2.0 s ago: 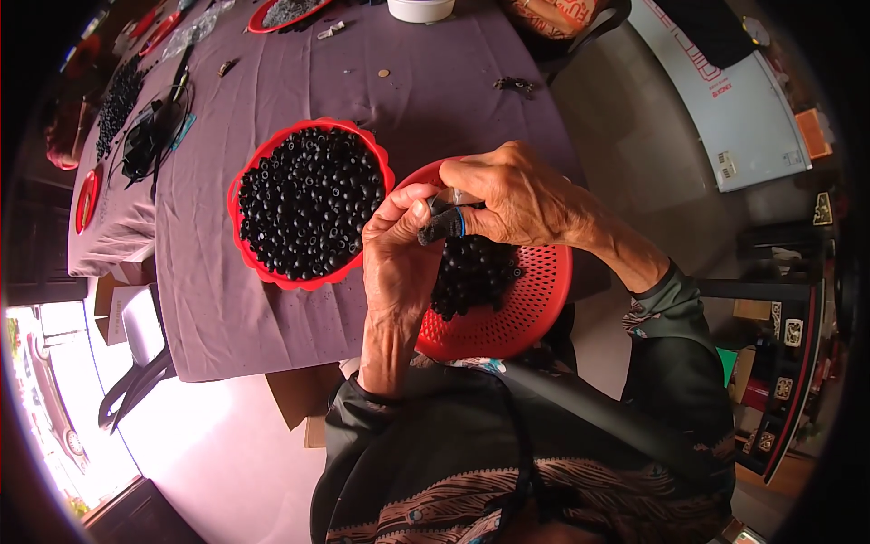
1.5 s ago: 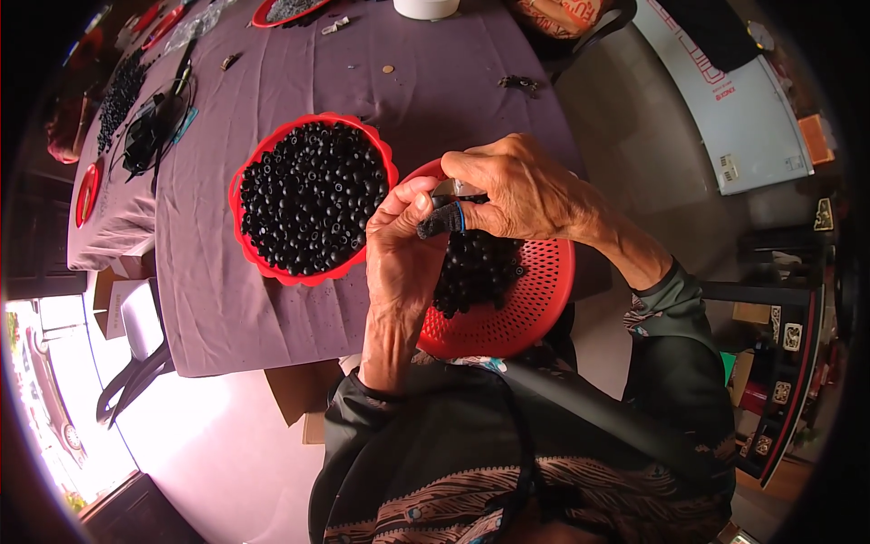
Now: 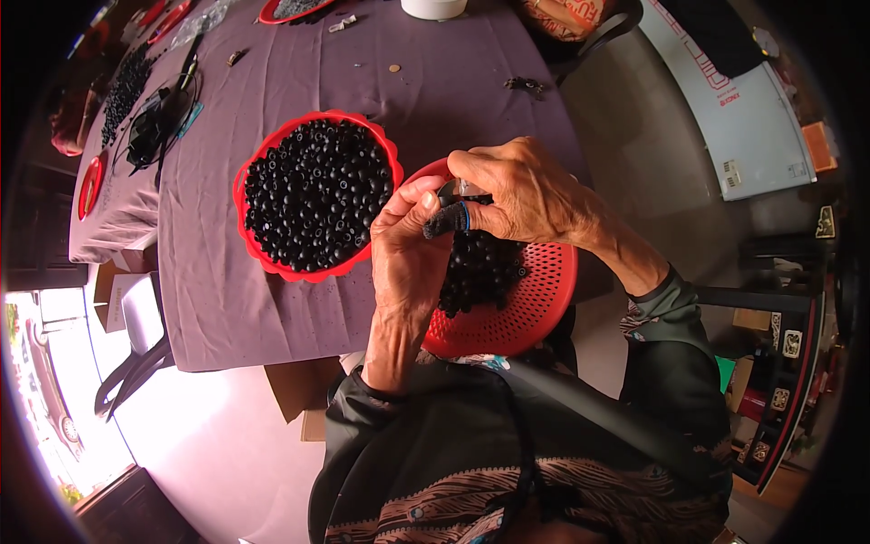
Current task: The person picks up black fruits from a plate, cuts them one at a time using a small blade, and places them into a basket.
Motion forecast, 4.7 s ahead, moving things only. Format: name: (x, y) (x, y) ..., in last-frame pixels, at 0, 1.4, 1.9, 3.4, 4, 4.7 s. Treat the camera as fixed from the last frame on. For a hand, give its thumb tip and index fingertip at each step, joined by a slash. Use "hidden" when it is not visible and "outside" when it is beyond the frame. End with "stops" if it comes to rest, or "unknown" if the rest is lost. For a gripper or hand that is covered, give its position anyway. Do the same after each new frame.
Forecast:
small metal blade: (461, 188) (486, 187) (476, 198) (456, 179) (456, 186) (471, 196)
small black fruit: hidden hidden hidden (437, 197) (442, 202) (454, 205)
left hand: (422, 198)/(432, 180) (472, 251)/(475, 241) (340, 230)/(335, 216) (428, 202)/(425, 174) (428, 202)/(431, 179) (439, 206)/(439, 185)
right hand: (449, 210)/(479, 183) (468, 211)/(486, 185) (464, 224)/(477, 200) (447, 221)/(479, 176) (456, 218)/(476, 181) (459, 210)/(485, 192)

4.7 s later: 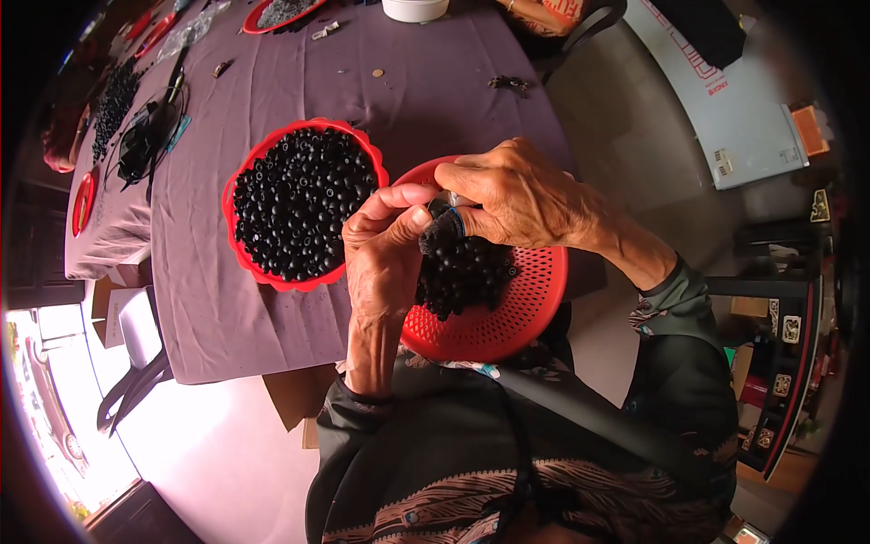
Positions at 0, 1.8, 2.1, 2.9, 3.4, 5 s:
small metal blade: (455, 199) (455, 195) (471, 210) (442, 208) (440, 202) (470, 206)
small black fruit: (438, 208) (423, 208) (421, 210) (417, 217) (423, 218) hidden
left hand: (423, 211)/(422, 189) (414, 209)/(413, 191) (434, 204)/(435, 196) (405, 209)/(416, 195) (413, 223)/(407, 201) (440, 241)/(439, 228)
right hand: (444, 213)/(470, 194) (450, 222)/(467, 189) (479, 204)/(468, 196) (451, 210)/(445, 197) (450, 226)/(457, 199) (465, 225)/(476, 205)

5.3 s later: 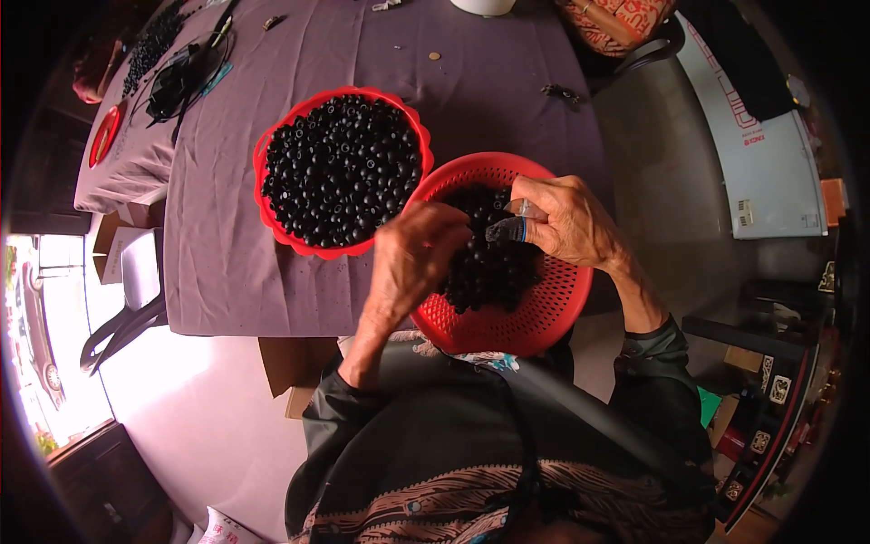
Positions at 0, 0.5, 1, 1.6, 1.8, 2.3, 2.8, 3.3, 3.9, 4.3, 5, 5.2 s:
small metal blade: (523, 208) (517, 207) (475, 180) (476, 182) (477, 183) (482, 187) (489, 186) (488, 187) (488, 195) (499, 185) (487, 215) (486, 209)
small black fruit: hidden hidden (387, 164) (457, 196) (459, 195) (466, 192) (472, 195) (471, 195) (473, 196) (463, 193) hidden hidden
left hand: (464, 236)/(462, 219) (361, 158)/(365, 145) (367, 171)/(378, 145) (442, 192)/(452, 170) (442, 191)/(453, 165) (446, 196)/(455, 174) (451, 192)/(460, 175) (452, 194)/(459, 177) (455, 195)/(464, 177) (446, 195)/(457, 176) (463, 194)/(472, 189) (461, 202)/(472, 200)
right hand: (514, 222)/(528, 210) (524, 214)/(521, 204) (460, 201)/(478, 184) (478, 211)/(503, 186) (477, 208)/(501, 184) (482, 202)/(497, 184) (469, 217)/(510, 181) (470, 216)/(508, 182) (482, 211)/(504, 190) (474, 218)/(515, 183) (503, 212)/(495, 196) (503, 219)/(497, 201)

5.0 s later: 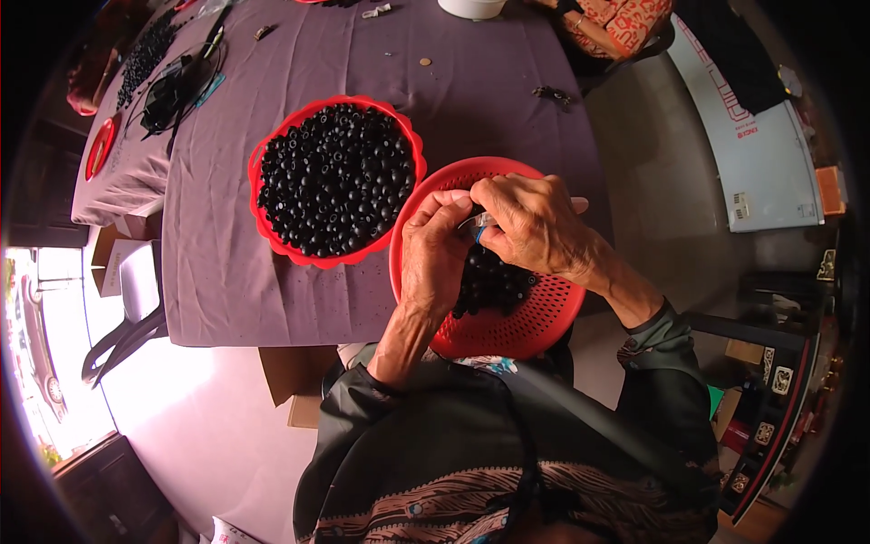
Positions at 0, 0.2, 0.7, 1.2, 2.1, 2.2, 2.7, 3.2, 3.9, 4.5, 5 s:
small metal blade: (481, 220) (480, 214) (477, 196) (473, 177) (482, 186) (480, 185) (477, 192) (486, 201) stops
left hand: (457, 200)/(466, 195) (455, 208)/(466, 205) (319, 155)/(326, 138) (386, 189)/(386, 174) (454, 197)/(462, 173) (456, 202)/(464, 178) (447, 204)/(456, 182) stops
right hand: (496, 216)/(488, 202) (497, 224)/(491, 206) (502, 244)/(495, 228) (468, 201)/(467, 182) (475, 220)/(503, 186) (478, 220)/(505, 187) (481, 221)/(495, 190) (483, 216)/(498, 198) (473, 222)/(505, 193) stops

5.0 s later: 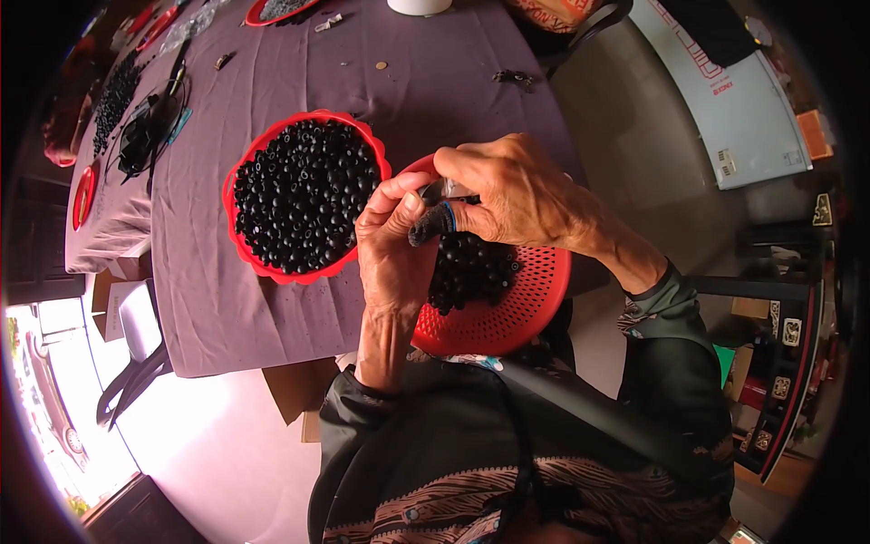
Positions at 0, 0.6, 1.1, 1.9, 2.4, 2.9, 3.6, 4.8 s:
small metal blade: (450, 188) (447, 185) (451, 192) (453, 189) (463, 209) (474, 229) hidden (442, 152)
left hand: (411, 197)/(417, 178) (413, 198)/(419, 179) (417, 199)/(423, 181) (417, 198)/(424, 179) (440, 193)/(438, 186) (390, 213)/(394, 207) (321, 177)/(315, 169) (400, 182)/(399, 152)
right hand: (441, 211)/(464, 181) (443, 214)/(462, 176) (451, 203)/(467, 186) (446, 208)/(470, 185) (482, 198)/(457, 181) (487, 229)/(466, 213) (476, 239)/(461, 229) (417, 203)/(457, 156)

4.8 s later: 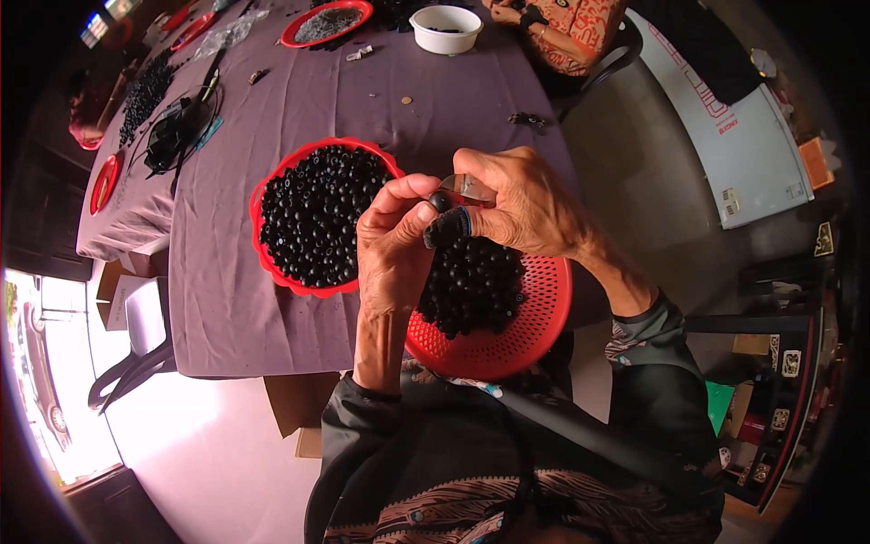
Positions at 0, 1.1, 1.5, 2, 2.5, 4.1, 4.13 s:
small metal blade: (465, 185) (466, 212) (469, 223) (468, 212) (498, 218) (454, 203) (454, 203)
small black fruit: (440, 201) (451, 222) (458, 226) (453, 222) hidden hidden hidden
left hand: (427, 208)/(428, 182) (433, 218)/(445, 203) (438, 223)/(450, 207) (434, 220)/(446, 203) (465, 260)/(466, 254) (422, 229)/(419, 202) (422, 229)/(421, 203)
right hand: (441, 227)/(477, 189) (453, 248)/(484, 205) (459, 245)/(486, 214) (453, 242)/(484, 205) (484, 242)/(501, 215) (435, 242)/(471, 204) (435, 243)/(472, 204)

